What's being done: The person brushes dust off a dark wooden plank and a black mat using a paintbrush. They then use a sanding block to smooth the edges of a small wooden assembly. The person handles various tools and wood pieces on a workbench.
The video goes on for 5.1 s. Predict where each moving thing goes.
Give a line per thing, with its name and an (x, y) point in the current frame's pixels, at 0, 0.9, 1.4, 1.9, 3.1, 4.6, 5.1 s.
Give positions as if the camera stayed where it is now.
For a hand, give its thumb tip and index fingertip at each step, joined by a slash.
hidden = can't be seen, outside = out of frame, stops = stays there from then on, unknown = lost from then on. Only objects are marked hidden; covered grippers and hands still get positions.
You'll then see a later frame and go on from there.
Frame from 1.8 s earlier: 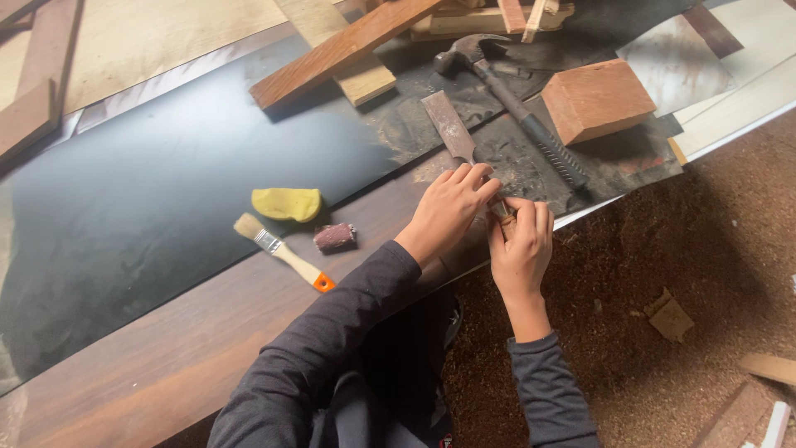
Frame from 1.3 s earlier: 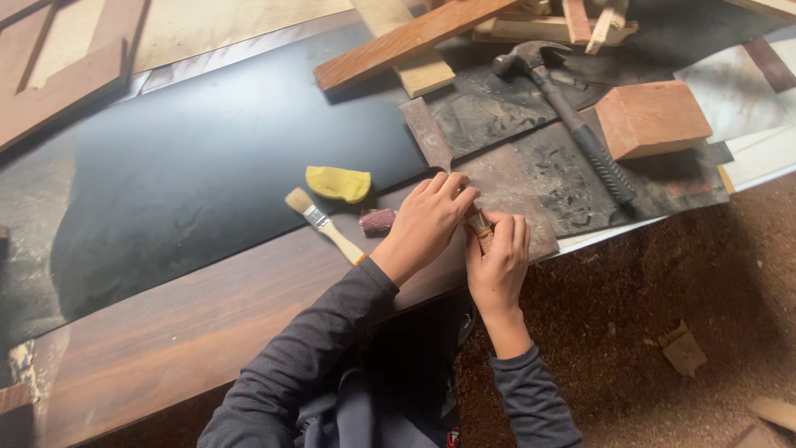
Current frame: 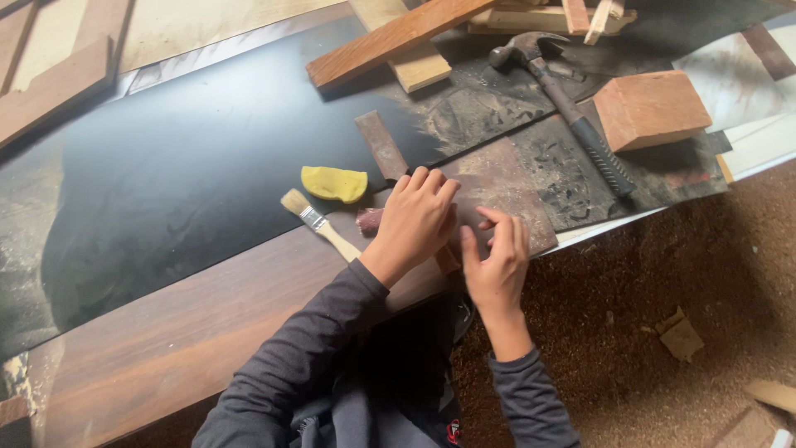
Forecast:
chisel with wooden handle: (400, 178) (408, 199) stops
claw hammer with black grip: (566, 107) (566, 107) (577, 116) (578, 116) (525, 153) (273, 261) (264, 267)
left hand: (450, 211)/(453, 191) (569, 186)/(579, 170) (585, 167)/(609, 134) (577, 165)/(608, 136) (526, 212)/(555, 182) (303, 319)/(305, 284) (291, 322)/(293, 290)
right hand: (462, 226)/(481, 210) (597, 187)/(628, 164) (588, 171)/(614, 157) (588, 169)/(611, 159) (547, 222)/(567, 211) (319, 319)/(329, 302) (308, 328)/(317, 307)

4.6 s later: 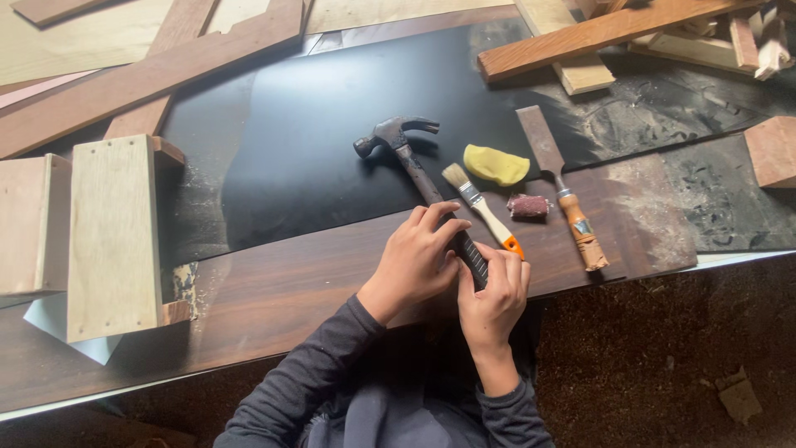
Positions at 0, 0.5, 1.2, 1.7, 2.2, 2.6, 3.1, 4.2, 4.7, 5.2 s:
claw hammer with black grip: (433, 198) (418, 202) (414, 200) (416, 201) (407, 216) stops
paintbrush with orange-tipped handle: (483, 209) (483, 209) (483, 209) (483, 209) (475, 209) (552, 234) (656, 298) (699, 319) (758, 329) (749, 329)
left hand: (450, 256)/(464, 224) (437, 256)/(446, 228) (445, 244)/(443, 223) (448, 247)/(445, 223) (487, 232)/(490, 202) (538, 252)/(560, 209) (590, 327)/(618, 279) (582, 341)/(602, 291) stops
right hand: (460, 259)/(476, 246) (442, 267)/(458, 249) (442, 271)/(453, 246) (484, 247)/(503, 226) (491, 232)/(504, 217) (573, 252)/(586, 241) (707, 296)/(696, 292) (747, 330)/(738, 325) (772, 333)/(768, 333) (783, 344)/(787, 341)

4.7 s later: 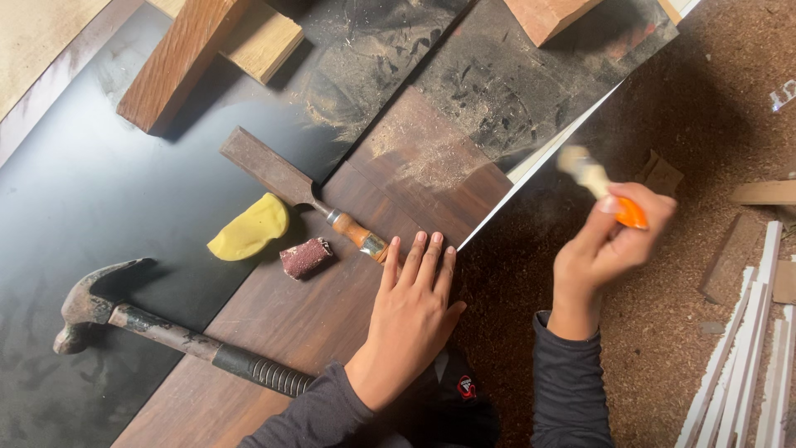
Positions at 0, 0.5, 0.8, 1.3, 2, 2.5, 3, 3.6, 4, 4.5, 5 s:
paintbrush with orange-tipped handle: (602, 187) (594, 190) (526, 196) (517, 178) (508, 167) (440, 194) (427, 201) (415, 196) (416, 174) (407, 166) (414, 124)
left hand: (459, 308)/(448, 245) (462, 311)/(448, 248) (463, 309)/(450, 248) (463, 307)/(449, 247) (440, 284)/(401, 221) (438, 283)/(403, 219) (434, 286)/(401, 223) (437, 285)/(401, 223) (434, 284)/(398, 222) (430, 275)/(398, 218) (385, 233)/(332, 180)
right hand: (611, 197)/(608, 197) (624, 205)/(628, 196) (549, 213)/(547, 206) (539, 197)/(538, 188) (534, 182)/(531, 176) (469, 207)/(464, 195) (451, 211)/(447, 202) (447, 193)/(440, 185) (451, 177)/(444, 164) (442, 166)/(434, 157) (444, 135)/(439, 122)

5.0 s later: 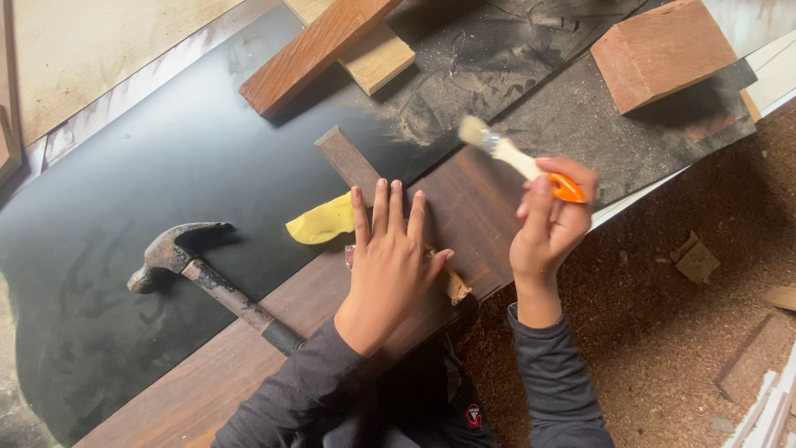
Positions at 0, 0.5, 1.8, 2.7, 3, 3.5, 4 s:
paintbrush with orange-tipped handle: (520, 161) (496, 136) (441, 96) (596, 72) (613, 153) (615, 276) (636, 272)
left hand: (448, 252)/(413, 190) (439, 219)/(401, 157) (427, 205)/(393, 150) (453, 219)/(421, 163) (500, 255)/(484, 189) (557, 326)/(546, 255) (555, 333)/(532, 266)
right hand: (541, 177)/(539, 164) (518, 150)/(516, 136) (469, 79)/(463, 77) (653, 53)/(641, 59) (668, 160)/(657, 156) (618, 260)/(622, 264) (635, 246)/(642, 252)

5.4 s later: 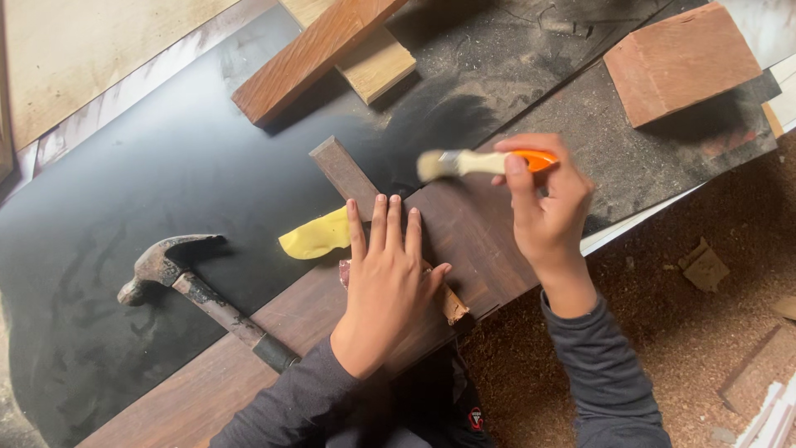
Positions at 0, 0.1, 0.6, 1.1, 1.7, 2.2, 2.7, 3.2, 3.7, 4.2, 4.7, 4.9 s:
paintbrush with orange-tipped handle: (484, 162) (530, 121) (473, 151) (480, 148) (465, 133) (427, 136) (469, 143) (519, 138) (537, 214) (556, 232) (572, 270) (590, 263)
left hand: (445, 266)/(407, 207) (443, 265)/(406, 208) (443, 265)/(405, 207) (444, 269)/(407, 206) (446, 269)/(408, 207) (444, 268)/(406, 207) (444, 267)/(405, 207) (443, 268)/(407, 208) (465, 286)/(435, 222) (498, 331)/(478, 261) (520, 366)/(508, 289) (526, 381)/(517, 306)
right hand: (520, 156)/(513, 147) (532, 148)/(529, 137) (500, 154)/(494, 149) (506, 144)/(500, 130) (489, 134)/(483, 121) (462, 137)/(455, 124) (513, 130)/(502, 119) (548, 152)/(544, 135) (581, 228)/(572, 211) (588, 261)/(584, 245) (618, 301)/(610, 282) (614, 307)/(612, 290)

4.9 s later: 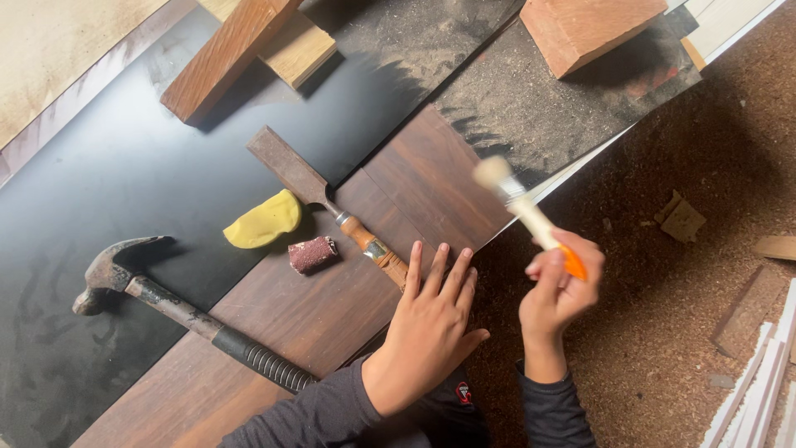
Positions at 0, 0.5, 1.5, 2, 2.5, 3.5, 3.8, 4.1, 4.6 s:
paintbrush with orange-tipped handle: (530, 215) (527, 248) (566, 259) (537, 265) (547, 262) (532, 246) (442, 234) (358, 240) (210, 291)
left hand: (483, 338)/(467, 267) (485, 344)/(473, 276) (488, 345)/(480, 278) (493, 343)/(486, 274) (495, 341)/(488, 270) (462, 335)/(446, 267) (419, 334)/(393, 268) (349, 335)/(317, 277) (225, 346)/(190, 305)
right hand: (555, 254)/(554, 238) (576, 270)/(569, 255) (606, 294)/(603, 282) (585, 291)/(578, 276) (595, 287)/(586, 273) (592, 268)/(578, 253) (484, 264)/(485, 248) (388, 282)/(400, 261) (264, 314)/(268, 290)

